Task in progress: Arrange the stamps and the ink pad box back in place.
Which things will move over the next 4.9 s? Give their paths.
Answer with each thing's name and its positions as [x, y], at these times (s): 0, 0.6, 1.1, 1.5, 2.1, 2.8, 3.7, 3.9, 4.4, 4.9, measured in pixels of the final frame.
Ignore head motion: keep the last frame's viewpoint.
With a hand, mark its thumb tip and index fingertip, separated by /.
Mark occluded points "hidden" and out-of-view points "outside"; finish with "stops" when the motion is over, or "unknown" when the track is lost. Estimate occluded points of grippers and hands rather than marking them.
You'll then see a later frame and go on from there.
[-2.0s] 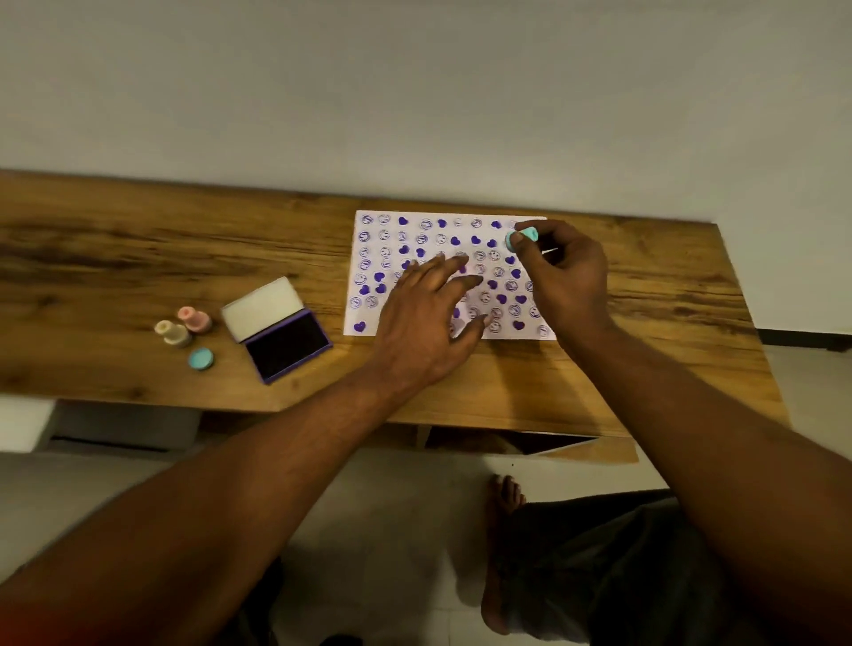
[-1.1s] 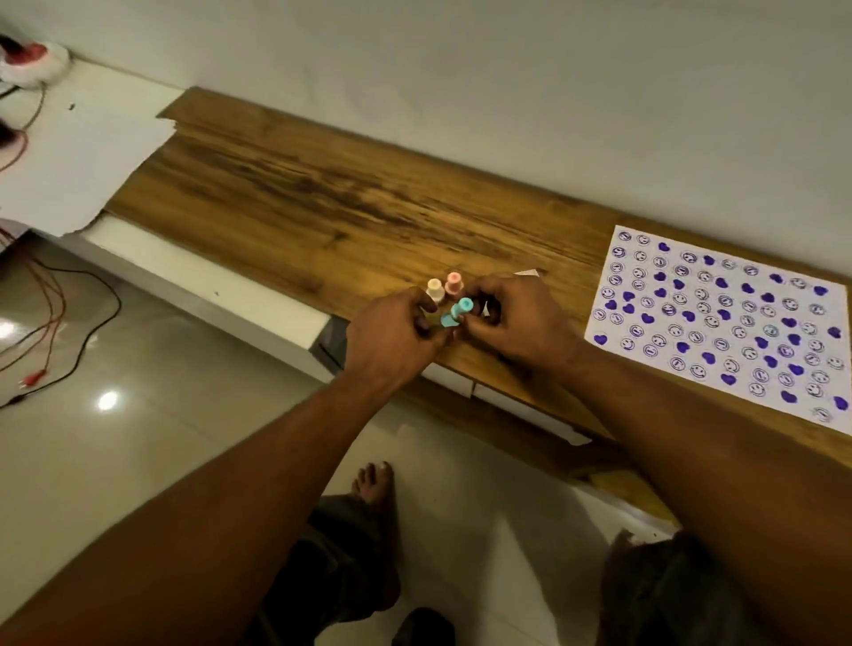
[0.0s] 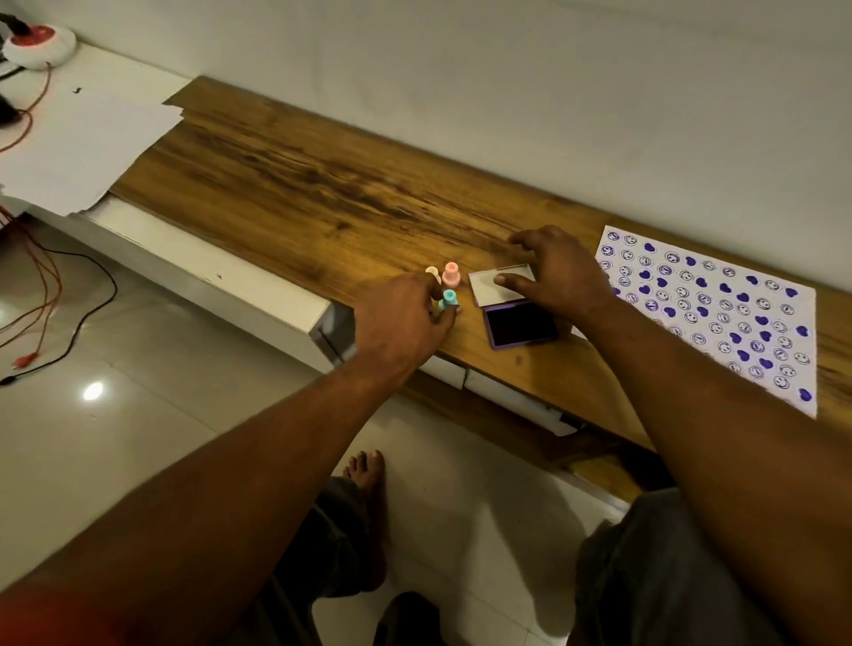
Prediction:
purple ink pad box with white lid: [513, 306] [498, 299] [516, 311] [510, 317] [510, 324] stops
left hand: [460, 300]/[436, 287] [516, 354]/[483, 354] [519, 345]/[493, 339] [507, 346]/[487, 346] [493, 345]/[484, 339] [490, 348]/[489, 338] [501, 364]/[491, 349] [498, 358]/[491, 344] stops
right hand: [494, 281]/[510, 241] [461, 285]/[500, 250] [492, 290]/[512, 265] [492, 317]/[497, 303] [486, 329]/[510, 297] [490, 334]/[510, 304] [493, 333]/[525, 296] [496, 331]/[522, 296] [497, 335]/[523, 299] [496, 330]/[528, 300]

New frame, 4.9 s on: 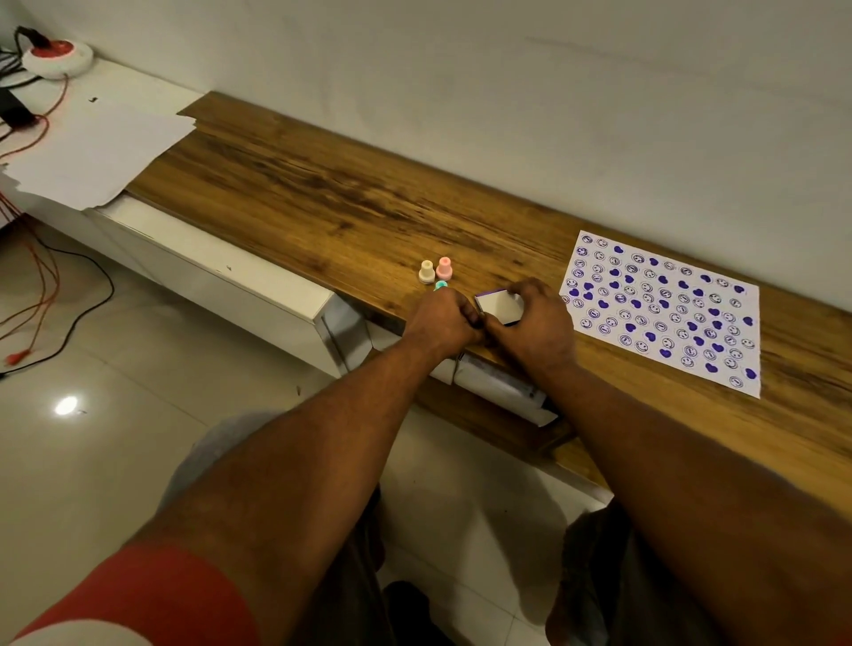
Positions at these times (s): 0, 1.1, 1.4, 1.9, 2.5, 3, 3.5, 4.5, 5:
pink stamp: [445, 268] [445, 268] [445, 268] [445, 268] [445, 268] [445, 268] [445, 268] [495, 208] [500, 205]
purple ink pad box with white lid: [501, 308] [520, 210] [525, 207] [523, 205] [522, 208] [520, 215] [510, 198] [507, 174] [507, 174]
left hand: [482, 339]/[479, 327] [496, 259]/[475, 244] [477, 246]/[463, 226] [444, 231]/[429, 216] [438, 244]/[420, 226] [434, 245]/[418, 228] [413, 249]/[410, 248] [434, 275]/[426, 260] [438, 272]/[428, 259]
right hand: [482, 313]/[511, 288] [513, 261]/[521, 214] [515, 260]/[522, 208] [525, 255]/[538, 197] [530, 268]/[537, 203] [545, 248]/[540, 210] [496, 248]/[504, 207] [497, 204]/[497, 210] [496, 204]/[506, 192]

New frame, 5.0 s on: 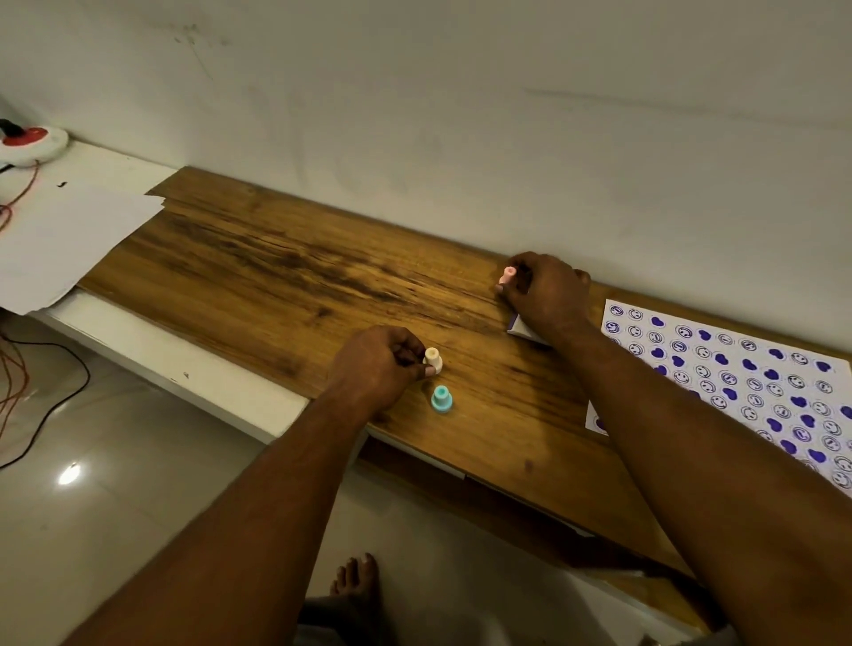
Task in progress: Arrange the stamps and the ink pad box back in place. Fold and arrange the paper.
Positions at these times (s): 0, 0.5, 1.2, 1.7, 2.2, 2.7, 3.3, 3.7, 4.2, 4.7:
blue stamp: [442, 398] [442, 398] [442, 398] [442, 398] [441, 398] [489, 313] stops
cream stamp: [433, 361] [448, 343] [496, 290] stops
purple ink pad box with white lid: [526, 326] [526, 326] [526, 326] [526, 326] [526, 326] [535, 317] [540, 312] stops
left hand: [437, 371]/[423, 356] [436, 347]/[437, 341] [434, 342]/[427, 338] [434, 340]/[429, 336] [418, 336]/[417, 333] [420, 335]/[414, 333] [427, 334]/[422, 329] [440, 333]/[434, 330] [553, 367]/[544, 342] [632, 444]/[608, 386]
right hand: [502, 278]/[513, 261] [453, 346]/[441, 325] [494, 292]/[507, 290] [490, 277]/[513, 274] [441, 398]/[430, 364] [481, 315]/[496, 301] [514, 332]/[545, 269] [518, 344]/[545, 273] [621, 319]/[653, 274] [790, 463]/[825, 410]

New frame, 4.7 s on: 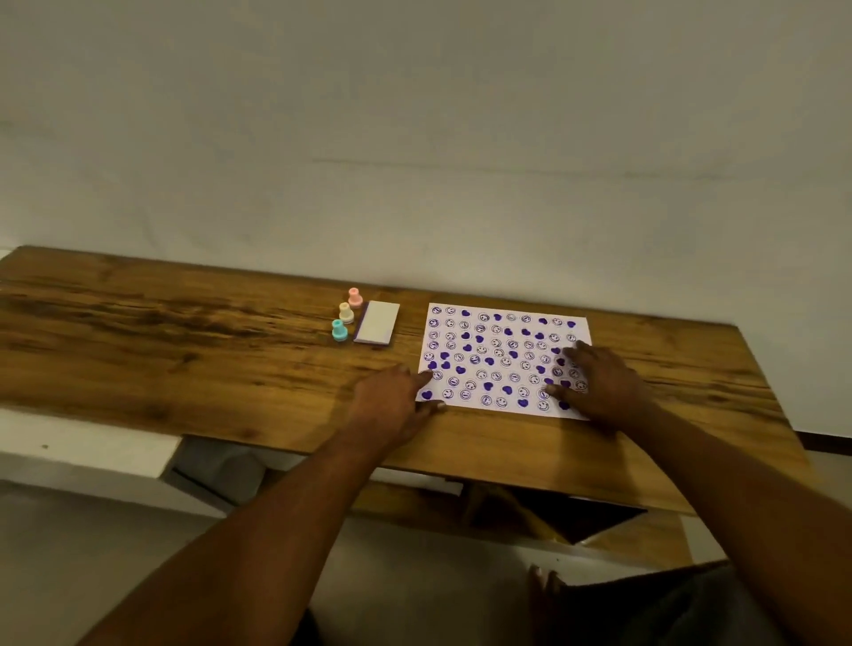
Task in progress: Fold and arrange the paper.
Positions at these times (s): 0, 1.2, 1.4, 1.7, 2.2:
left hand: [445, 401]/[430, 365] [439, 408]/[415, 366] [438, 408]/[413, 366] [441, 399]/[416, 360] [455, 367]/[431, 343]
right hand: [543, 387]/[565, 348] [527, 396]/[552, 354] [528, 396]/[553, 353] [541, 370]/[569, 338] [494, 324]/[519, 295]

